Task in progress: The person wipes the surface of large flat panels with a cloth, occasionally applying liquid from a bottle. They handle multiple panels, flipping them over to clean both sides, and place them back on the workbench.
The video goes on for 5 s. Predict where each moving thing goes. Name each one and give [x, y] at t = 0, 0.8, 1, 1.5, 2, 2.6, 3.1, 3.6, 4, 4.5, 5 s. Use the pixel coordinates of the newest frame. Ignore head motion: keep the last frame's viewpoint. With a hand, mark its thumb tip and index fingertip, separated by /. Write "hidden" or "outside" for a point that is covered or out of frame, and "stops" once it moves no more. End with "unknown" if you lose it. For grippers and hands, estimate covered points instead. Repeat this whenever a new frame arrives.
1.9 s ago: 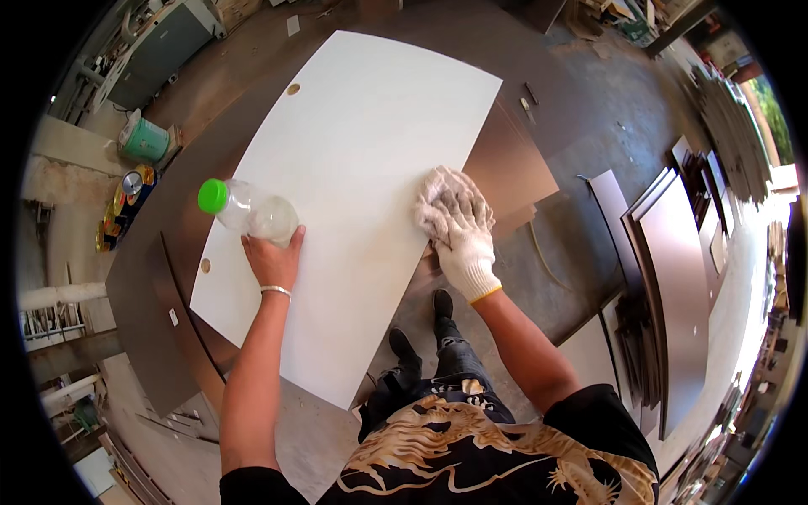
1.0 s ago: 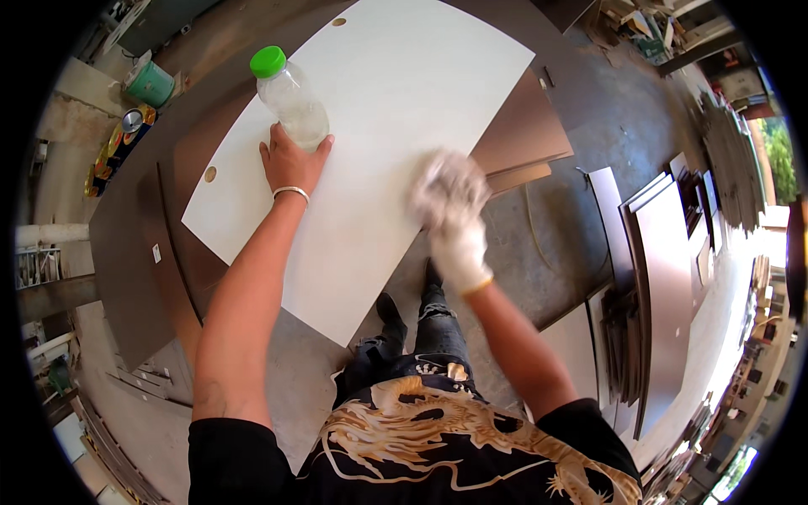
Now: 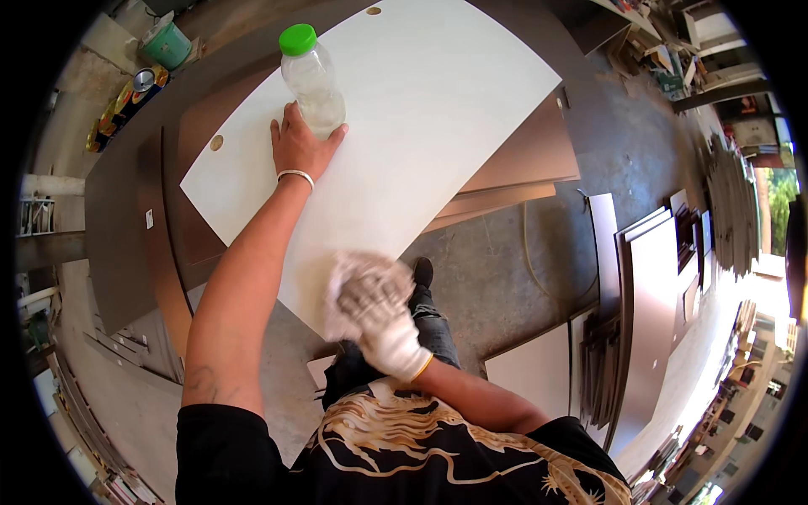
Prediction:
clear plastic bottle with green cap: [313, 85] [319, 88] [322, 94] [316, 106] [318, 118] [319, 121] [327, 116] [320, 111] [322, 104] [312, 84] [316, 78]
stained pale wiping cloth: [366, 292] [388, 273] [416, 242] [392, 259] [381, 282] [392, 262] [330, 324] [333, 356] [455, 288] [385, 311] [371, 325]
left hand: [340, 128]/[296, 104] [349, 123]/[304, 97] [349, 125]/[304, 102] [347, 123]/[300, 99] [346, 121]/[303, 98] [344, 119]/[301, 95] [349, 115]/[305, 91] [343, 120]/[300, 99] [343, 124]/[298, 99] [338, 128]/[294, 105] [412, 176]/[427, 154]
right hand: [359, 330]/[342, 302] [388, 309]/[369, 284] [404, 280]/[394, 253] [376, 307]/[359, 288] [376, 317]/[362, 297] [383, 305]/[366, 285] [342, 352]/[320, 335] [343, 378]/[325, 363] [470, 284]/[461, 277] [373, 331]/[380, 319] [357, 347]/[363, 335]

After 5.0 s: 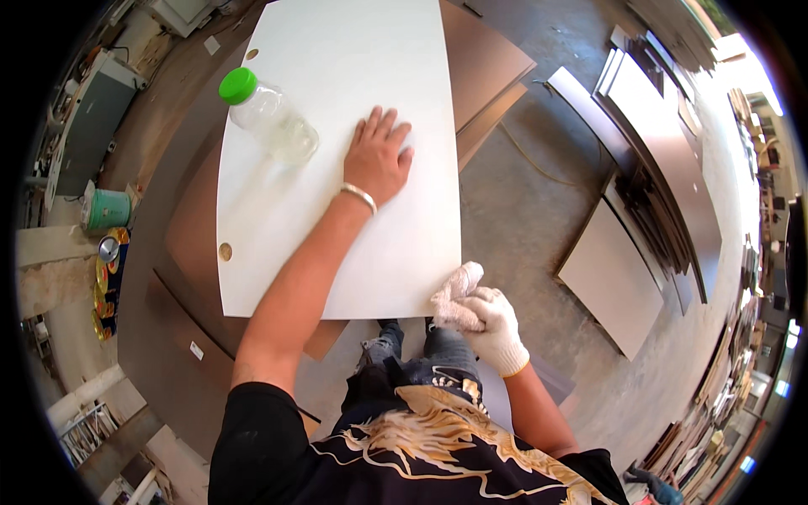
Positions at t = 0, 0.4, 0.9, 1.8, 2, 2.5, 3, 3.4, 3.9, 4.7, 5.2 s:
stained pale wiping cloth: [457, 297] [457, 302] [462, 189] [459, 114] [472, 214] [468, 193] [463, 205] [452, 211] [453, 190] [442, 199] [514, 268]
left hand: [404, 149]/[402, 124] [405, 107]/[407, 84] [407, 107]/[410, 82] stops
right hand: [457, 324]/[456, 310] [462, 325]/[458, 310] [466, 207]/[463, 194] [466, 136]/[466, 128] [469, 208]/[464, 195] [470, 205]/[468, 202] [463, 226]/[463, 211] [453, 238]/[451, 225] [447, 211]/[449, 193] [446, 213]/[440, 199] [537, 275]/[527, 260]

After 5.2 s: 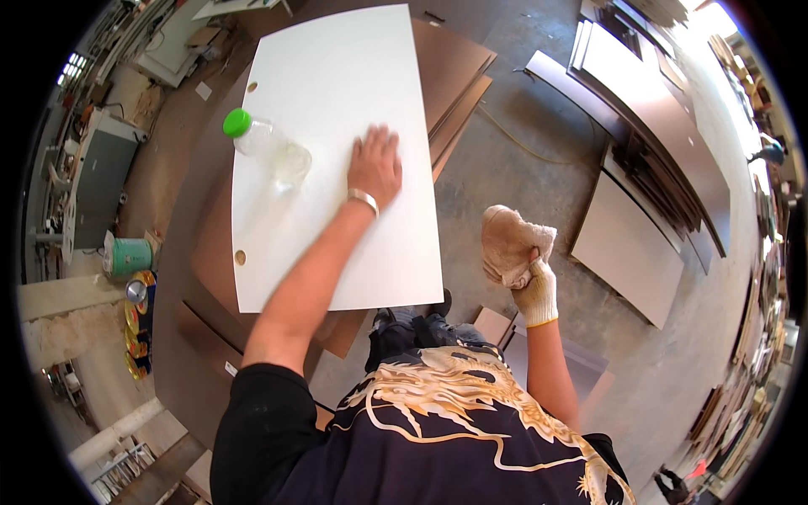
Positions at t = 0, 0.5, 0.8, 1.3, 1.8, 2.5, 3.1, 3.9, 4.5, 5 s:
clear plastic bottle with green cap: [270, 148] [270, 148] [270, 148] [270, 148] [270, 148] [270, 148] [359, 148] [411, 199] [286, 303] [265, 352]
stained pale wiping cloth: [514, 245] [507, 240] [469, 267] [506, 295] [507, 270] [476, 232] [487, 211] [483, 222] [429, 244] [515, 204]
left hand: [396, 161]/[393, 138] [457, 289]/[452, 256] [442, 279]/[453, 246] [473, 311]/[486, 292] [442, 285]/[446, 256] [250, 160]/[224, 145] [341, 165]/[339, 131] [386, 169]/[394, 163] [298, 295]/[270, 283] [276, 345]/[264, 349]
right hand: [536, 247]/[525, 235] [516, 273]/[510, 243] [499, 296]/[511, 249] [541, 327]/[505, 279] [524, 290]/[510, 258] [477, 225]/[474, 215] [498, 217]/[486, 205] [494, 230]/[475, 208] [470, 227]/[437, 215] [524, 209]/[519, 194]

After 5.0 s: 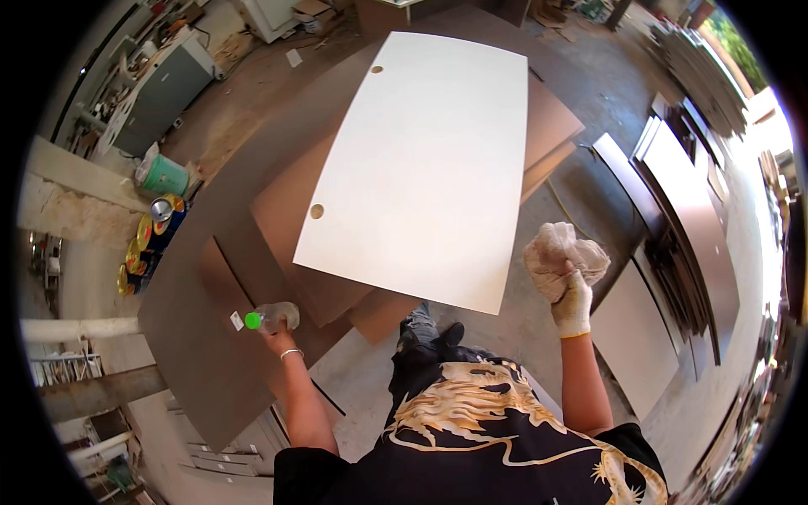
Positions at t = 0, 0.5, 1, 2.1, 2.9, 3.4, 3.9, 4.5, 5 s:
stained pale wiping cloth: [563, 259] [487, 304] [505, 278] [519, 186] [505, 273] [503, 298] [469, 317] [477, 318] [493, 188]
left hand: [287, 317]/[272, 315] [380, 229]/[376, 204] [386, 222]/[380, 191] unknown
right hand: [571, 264]/[568, 252] [486, 335]/[483, 306] [487, 304]/[481, 278] [500, 204]/[485, 182] [484, 311]/[480, 283] [480, 330]/[471, 301] [458, 345]/[446, 318] [487, 342]/[480, 316] [495, 225]/[485, 204]

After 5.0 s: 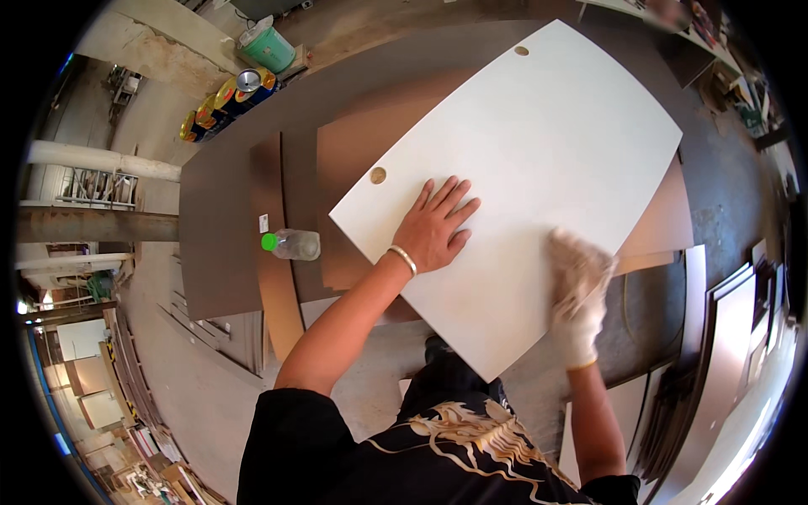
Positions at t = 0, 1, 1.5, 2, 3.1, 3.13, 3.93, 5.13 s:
stained pale wiping cloth: [579, 269] [668, 116] [667, 109] [604, 162] [364, 258] [375, 210] [413, 154] [413, 154]
white and brown panel with two hinge holes: [518, 189] [518, 189] [518, 189] [518, 189] [518, 189] [518, 189] [518, 186] [498, 198]
left hand: [464, 231]/[476, 201] [442, 244]/[418, 218] [520, 321]/[523, 279] [541, 354]/[536, 322] [540, 366]/[532, 350] [540, 369]/[531, 355] [564, 423]/[558, 403] outside
right hand: [558, 294]/[562, 266] [663, 132]/[663, 127] [657, 125]/[657, 115] [597, 164]/[582, 148] [382, 210]/[386, 201] [392, 193]/[395, 188] [603, 84]/[598, 81] outside

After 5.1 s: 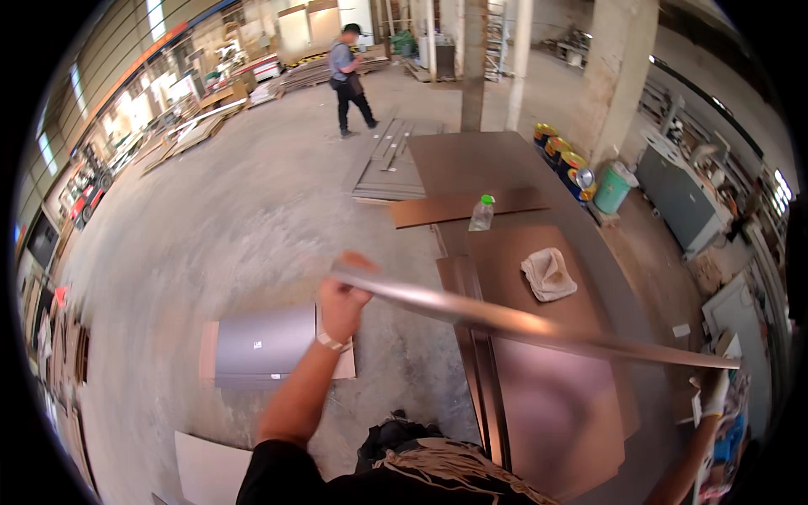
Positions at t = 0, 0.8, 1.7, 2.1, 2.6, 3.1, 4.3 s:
white and brown panel with two hinge holes: [537, 328] [430, 394] [286, 385] [286, 369] [271, 349] stops
left hand: [369, 290]/[368, 269] [281, 366]/[305, 366] [219, 388]/[224, 398] [229, 382]/[231, 390] [222, 360]/[220, 364] [234, 373]/[220, 370] [315, 424]/[317, 423]
right hand: [722, 357]/[710, 351] [517, 301]/[510, 297] [373, 350]/[381, 356] [365, 342]/[373, 350] [335, 334]/[345, 343] [337, 359]/[350, 361] [330, 426]/[335, 427]

